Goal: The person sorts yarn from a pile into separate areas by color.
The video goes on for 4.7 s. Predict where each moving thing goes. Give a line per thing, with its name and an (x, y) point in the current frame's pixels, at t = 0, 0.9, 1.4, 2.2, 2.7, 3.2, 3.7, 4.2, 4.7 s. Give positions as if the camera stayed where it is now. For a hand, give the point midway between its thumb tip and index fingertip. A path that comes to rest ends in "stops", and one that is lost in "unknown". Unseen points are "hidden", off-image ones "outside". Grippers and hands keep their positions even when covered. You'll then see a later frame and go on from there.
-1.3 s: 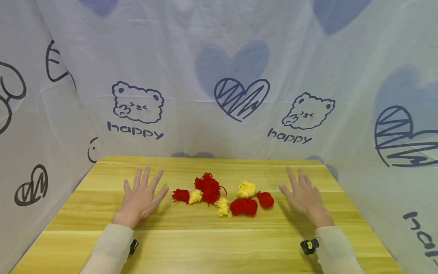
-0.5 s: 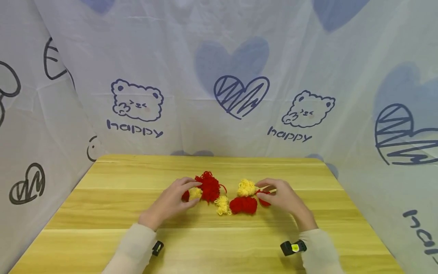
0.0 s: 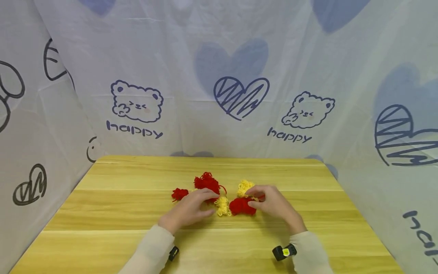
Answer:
oblong red yarn bundle: (243, 206) (243, 208) (241, 210) (241, 212) (245, 207) (261, 199) (284, 195) (301, 197) (312, 200)
frayed yellow yarn bundle: (223, 206) (223, 209) (223, 212) stops
left hand: (216, 201) (224, 206) (222, 209) stops
right hand: (244, 196) (241, 204) (238, 205) (238, 206) (242, 202) (258, 195) (279, 192) (295, 193) (305, 196)

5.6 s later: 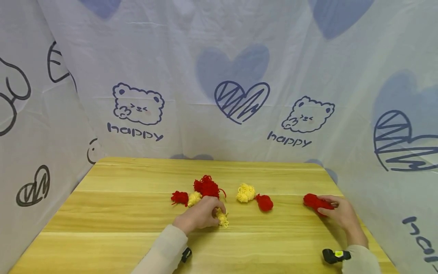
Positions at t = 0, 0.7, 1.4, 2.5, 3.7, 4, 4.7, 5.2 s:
frayed yellow yarn bundle: (222, 218) (222, 218) (222, 217) (207, 214) (179, 208) (171, 206) (150, 206) (135, 209)
left hand: (221, 213) (221, 214) (220, 213) (206, 209) (178, 204) (172, 203) (153, 204) (138, 207)

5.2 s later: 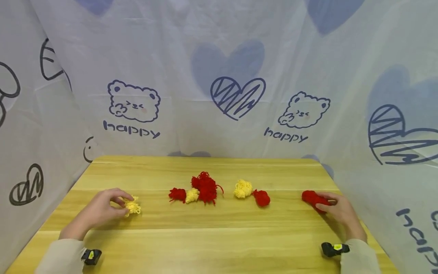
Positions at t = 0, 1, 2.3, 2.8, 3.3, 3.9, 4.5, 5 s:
frayed yellow yarn bundle: (132, 206) (118, 209) (115, 210) stops
left hand: (136, 204) (122, 206) (118, 206) (117, 205) (117, 199) (134, 197) (154, 195) (170, 191)

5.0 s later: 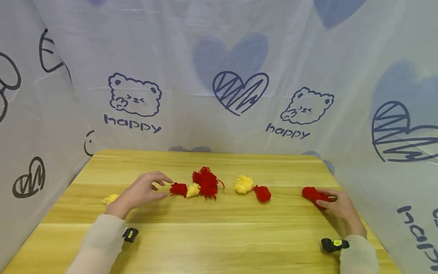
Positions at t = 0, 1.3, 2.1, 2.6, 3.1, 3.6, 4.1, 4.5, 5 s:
small yellow yarn ball: (193, 190) (193, 191) (193, 191) (193, 191) (193, 190) (194, 192) (190, 191) (180, 190) (170, 190)
left hand: (171, 187) (197, 189) (197, 188) (198, 189) (197, 188) (198, 190) (193, 188) (184, 187) (175, 187)

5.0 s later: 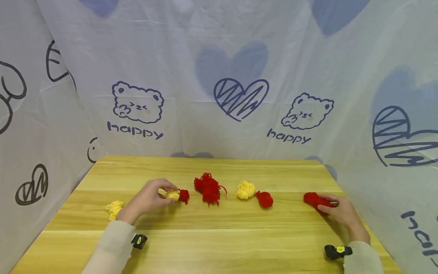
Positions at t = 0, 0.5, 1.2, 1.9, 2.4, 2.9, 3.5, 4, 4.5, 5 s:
small yellow yarn ball: (172, 196) (163, 197) (148, 200) (138, 207) (138, 208) (136, 207) (134, 209) stops
left hand: (177, 193) (168, 193) (155, 198) (146, 204) (145, 205) (142, 205) stops

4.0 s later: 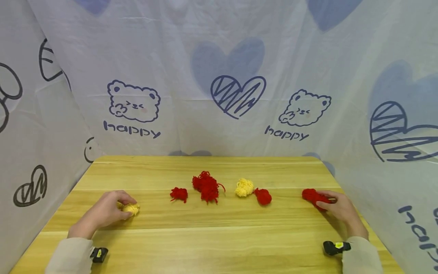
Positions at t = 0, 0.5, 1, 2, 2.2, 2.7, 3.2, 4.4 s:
left hand: (138, 207) (138, 207) (138, 206) (158, 194) (165, 192) (178, 190) (196, 187) (239, 185)

